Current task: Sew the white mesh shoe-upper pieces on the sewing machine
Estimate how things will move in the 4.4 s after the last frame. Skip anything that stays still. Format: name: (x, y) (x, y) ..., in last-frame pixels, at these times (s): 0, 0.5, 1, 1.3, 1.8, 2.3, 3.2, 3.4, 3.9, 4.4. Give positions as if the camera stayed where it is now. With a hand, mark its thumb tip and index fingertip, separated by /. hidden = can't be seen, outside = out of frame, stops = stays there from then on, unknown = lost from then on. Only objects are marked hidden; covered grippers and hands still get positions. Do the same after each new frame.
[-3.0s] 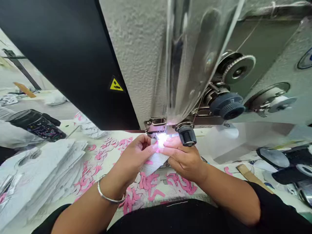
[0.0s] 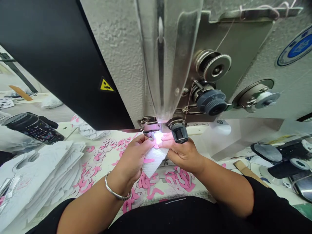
white mesh shoe upper: (154, 159) (155, 158) (155, 158) (156, 158) (155, 156) (154, 152) (153, 143) (153, 142) (155, 142) (155, 139)
small pink trim piece: (156, 145) (157, 144) (157, 144) (157, 144) (156, 142) (156, 140) (158, 138) (157, 137) hidden hidden
left hand: (157, 142)/(154, 139) (157, 142)/(156, 139) (157, 143)/(155, 140) (157, 143)/(154, 143) (156, 143)/(154, 142) (154, 142)/(150, 145) (146, 142)/(144, 143) (145, 141)/(143, 141) (144, 136)/(142, 139) (145, 135)/(143, 138)
right hand: (168, 147)/(156, 148) (168, 147)/(157, 148) (168, 147)/(157, 148) (168, 146)/(158, 148) (170, 145)/(158, 144) (170, 145)/(159, 143) (167, 158)/(159, 151) (166, 161)/(158, 151) (160, 157)/(153, 145) (161, 154)/(154, 145)

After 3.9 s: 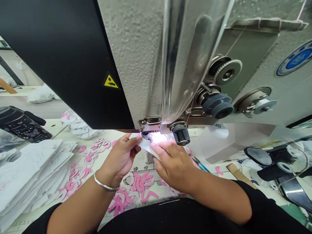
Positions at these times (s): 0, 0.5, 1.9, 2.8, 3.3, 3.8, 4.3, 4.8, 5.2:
white mesh shoe upper: (152, 144) (153, 140) (150, 163) (150, 166) (151, 164) (148, 165) (149, 170) (150, 172) (150, 173)
small pink trim piece: hidden hidden hidden hidden (95, 185) (98, 167) (151, 146) (152, 151) (154, 150)
left hand: (142, 137)/(139, 140) (143, 136)/(140, 139) (137, 179)/(143, 171) (87, 163)/(88, 165) (91, 189)/(90, 189) (98, 171)/(97, 168) (148, 145)/(144, 146) (152, 149)/(148, 152) (153, 148)/(149, 153)
right hand: (157, 159)/(151, 146) (158, 156)/(151, 146) (165, 152)/(158, 145) (164, 152)/(155, 150) (163, 152)/(155, 151) (163, 154)/(155, 150) (163, 153)/(156, 152) (163, 155)/(158, 156) (162, 154)/(159, 155)

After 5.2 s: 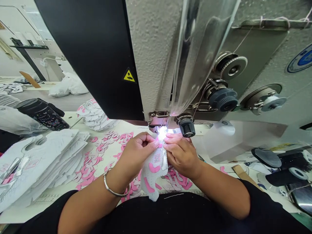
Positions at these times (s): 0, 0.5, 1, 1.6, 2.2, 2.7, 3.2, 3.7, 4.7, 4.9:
white mesh shoe upper: (155, 163) (155, 164) (155, 163) (155, 163) (153, 158) (153, 158) (153, 158) (152, 155) (147, 148) (146, 146)
small pink trim piece: (160, 144) (159, 145) (159, 145) (158, 144) (160, 140) (160, 138) (161, 138) (160, 136) (162, 134) (161, 133)
left hand: (159, 141)/(154, 145) (158, 142)/(154, 147) (159, 143)/(154, 147) (159, 144)/(151, 137) (162, 138)/(156, 136) (162, 138)/(157, 137) (161, 137)/(155, 135) (157, 141)/(155, 134) (138, 139)/(138, 129) (134, 136)/(135, 128)
right hand: (167, 148)/(164, 149) (167, 148)/(160, 147) (168, 147)/(160, 147) (168, 148)/(161, 148) (169, 144)/(161, 142) (168, 145)/(161, 142) (169, 144)/(161, 141) (167, 145)/(161, 139) stops

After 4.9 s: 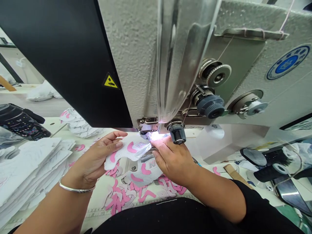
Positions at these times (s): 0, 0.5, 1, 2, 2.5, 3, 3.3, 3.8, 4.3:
white mesh shoe upper: (137, 153) (139, 152) (139, 147) (145, 155) (145, 156) (144, 156) (139, 162) (144, 166) (148, 167)
left hand: (125, 143)/(126, 134) (128, 153)/(142, 147) (133, 145)/(134, 148) (140, 135)/(139, 140) (141, 134)/(142, 140) (140, 136)/(142, 142) (133, 156)/(134, 152) (142, 152)/(135, 155) (140, 159)/(136, 160)
right hand: (155, 152)/(154, 144) (159, 147)/(154, 142) (157, 150)/(152, 143) (157, 155)/(154, 149) (155, 158)/(151, 148) (157, 156)/(152, 147) (159, 153)/(153, 145) (160, 148)/(154, 143) (177, 141)/(176, 144)

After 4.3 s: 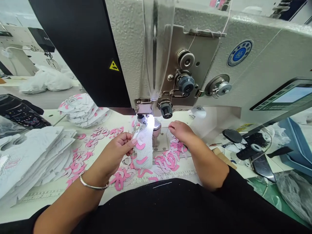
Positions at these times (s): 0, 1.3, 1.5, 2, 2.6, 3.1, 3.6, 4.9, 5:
white mesh shoe upper: (144, 146) (138, 143) (138, 143) (138, 143) (137, 143) (140, 140) (140, 141) (140, 134) (140, 132)
small pink trim piece: hidden (150, 162) (147, 165) (145, 141) (146, 132) (146, 132) (147, 132) (147, 127) (147, 126)
left hand: (137, 140)/(134, 142) (150, 163)/(151, 166) (147, 169)/(147, 171) (138, 138)/(135, 141) (142, 133)/(141, 133) (144, 133)/(144, 134) (145, 130)/(141, 137) (145, 125)/(145, 127) (146, 125)/(145, 127)
right hand: (171, 128)/(170, 130) (156, 163)/(148, 166) (150, 169)/(147, 169) (149, 141)/(151, 144) (150, 130)/(152, 132) (151, 129)/(155, 134) (151, 131)/(154, 132) (154, 137)/(150, 132) (153, 137)/(150, 132)

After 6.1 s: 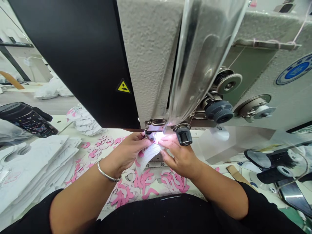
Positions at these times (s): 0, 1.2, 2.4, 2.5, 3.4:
white mesh shoe upper: (150, 151) (158, 142) (159, 144) (160, 145) (159, 142)
left hand: (154, 141)/(154, 143) (155, 152)/(159, 145) (151, 150)/(156, 144) (151, 150)/(157, 143) (149, 147)/(152, 143)
right hand: (163, 151)/(159, 146) (172, 142)/(162, 140) (169, 152)/(160, 148) (167, 152)/(159, 146) (165, 150)/(157, 144)

